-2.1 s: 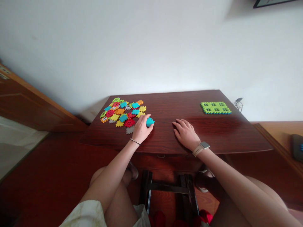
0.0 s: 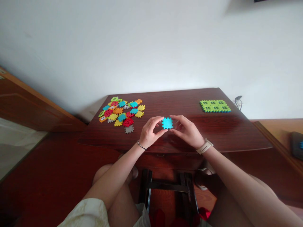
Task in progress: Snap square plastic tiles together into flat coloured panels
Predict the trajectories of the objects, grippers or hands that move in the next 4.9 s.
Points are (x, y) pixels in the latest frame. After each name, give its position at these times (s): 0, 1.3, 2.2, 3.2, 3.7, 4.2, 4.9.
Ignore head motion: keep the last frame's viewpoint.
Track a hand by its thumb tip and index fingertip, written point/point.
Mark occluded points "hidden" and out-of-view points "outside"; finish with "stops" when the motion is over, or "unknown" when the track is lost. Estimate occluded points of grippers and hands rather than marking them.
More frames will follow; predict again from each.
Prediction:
left hand: (166, 130)/(164, 119) (164, 130)/(169, 127) (164, 131)/(169, 127) (166, 132)/(170, 125) (166, 132)/(169, 125) (161, 128)/(164, 122) (126, 118)/(122, 115)
right hand: (170, 130)/(169, 118) (172, 131)/(170, 125) (173, 131)/(172, 126) (172, 132)/(173, 128) stops

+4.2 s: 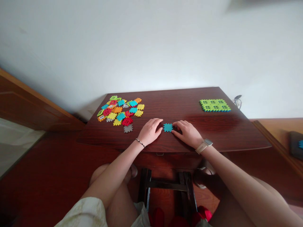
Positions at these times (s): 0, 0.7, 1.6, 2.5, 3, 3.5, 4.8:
turquoise square tile: (121, 117) (121, 116) (125, 117) (134, 112) (156, 119) (161, 127) (160, 127)
left hand: (161, 127)/(164, 121) (125, 117)/(121, 114) (128, 117)/(124, 113) (134, 114)/(133, 108) (155, 119)/(156, 114) (159, 127)/(164, 122) (161, 129)/(165, 124)

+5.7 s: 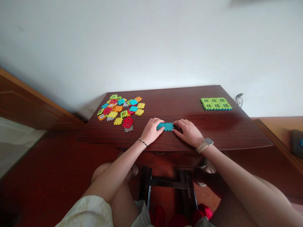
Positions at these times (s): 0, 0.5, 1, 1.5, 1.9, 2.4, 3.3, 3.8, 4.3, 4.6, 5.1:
left hand: (163, 127)/(165, 123) (163, 127)/(165, 123) (163, 127)/(165, 123) (162, 127)/(165, 124) (161, 130)/(164, 130) (161, 130)/(165, 130) (161, 130)/(165, 130) (162, 129)/(167, 130) stops

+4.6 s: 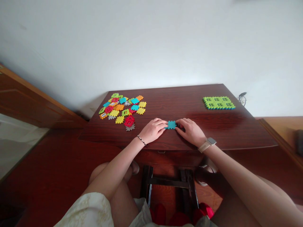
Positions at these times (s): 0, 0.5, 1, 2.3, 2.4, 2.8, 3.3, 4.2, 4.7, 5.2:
left hand: (165, 129)/(170, 128) (165, 129)/(170, 128) (165, 129)/(168, 122) (164, 129)/(170, 125) (165, 129)/(170, 125) (155, 118)/(155, 114) (137, 112)/(136, 108) (141, 112)/(143, 110) (141, 112)/(142, 111) (142, 111)/(145, 110)

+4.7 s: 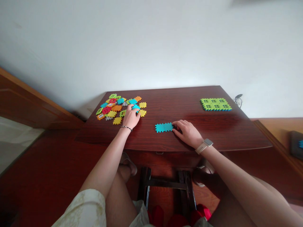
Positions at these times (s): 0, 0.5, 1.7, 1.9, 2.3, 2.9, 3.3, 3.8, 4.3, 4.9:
turquoise square tile: (136, 108) (138, 110) (159, 119) (159, 121) (162, 121) (163, 123) (168, 126) (168, 128) (174, 125) (174, 127)
left hand: (139, 113)/(140, 112) (140, 112)/(143, 111) (159, 119)/(157, 116) (159, 119)/(156, 117) (161, 120)/(157, 120) (163, 123)/(160, 118) (167, 125)/(163, 122) (169, 128)/(166, 124) (166, 130)/(168, 125) (167, 132)/(172, 128)

